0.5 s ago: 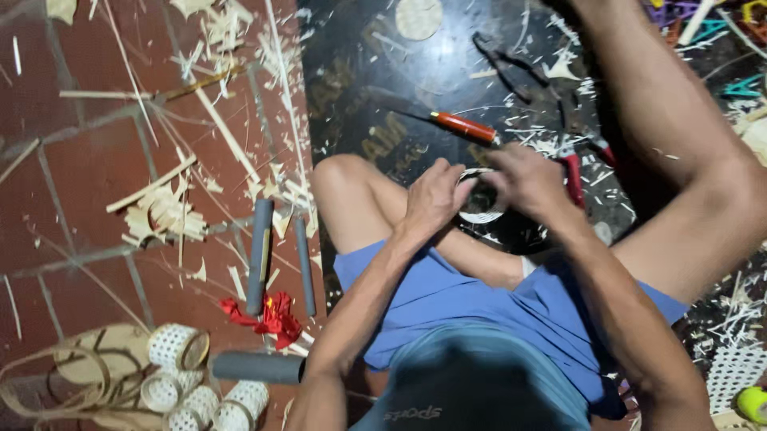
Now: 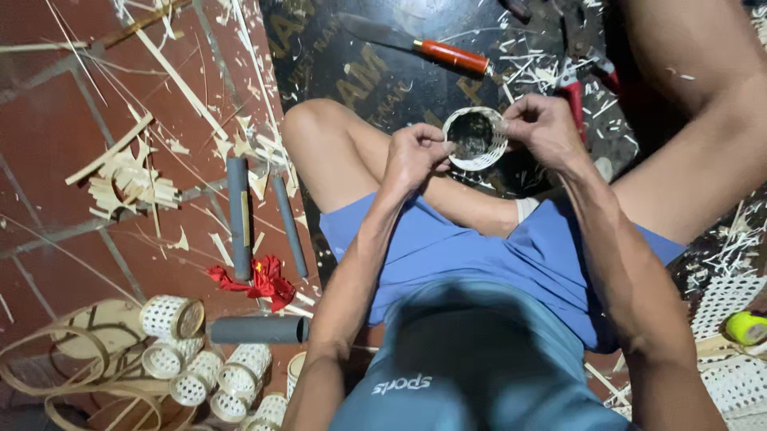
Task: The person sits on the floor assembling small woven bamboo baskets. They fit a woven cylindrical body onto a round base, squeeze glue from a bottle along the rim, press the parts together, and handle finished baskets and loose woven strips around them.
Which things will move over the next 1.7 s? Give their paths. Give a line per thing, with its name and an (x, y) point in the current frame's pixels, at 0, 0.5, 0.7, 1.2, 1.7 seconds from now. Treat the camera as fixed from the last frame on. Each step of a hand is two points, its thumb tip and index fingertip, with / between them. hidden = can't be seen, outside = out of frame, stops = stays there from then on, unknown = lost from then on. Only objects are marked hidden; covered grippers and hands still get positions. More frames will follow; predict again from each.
small white woven bamboo cylinder: (475, 138) (476, 134) (482, 127) (484, 102) (480, 109)
left hand: (450, 143)/(444, 142) (456, 148)/(446, 143) (463, 143)/(453, 138) (463, 122)/(454, 116) (440, 139)/(441, 126)
right hand: (497, 125)/(501, 123) (503, 128)/(507, 119) (508, 127)/(511, 113) (504, 109)/(509, 89) (559, 96)/(560, 87)

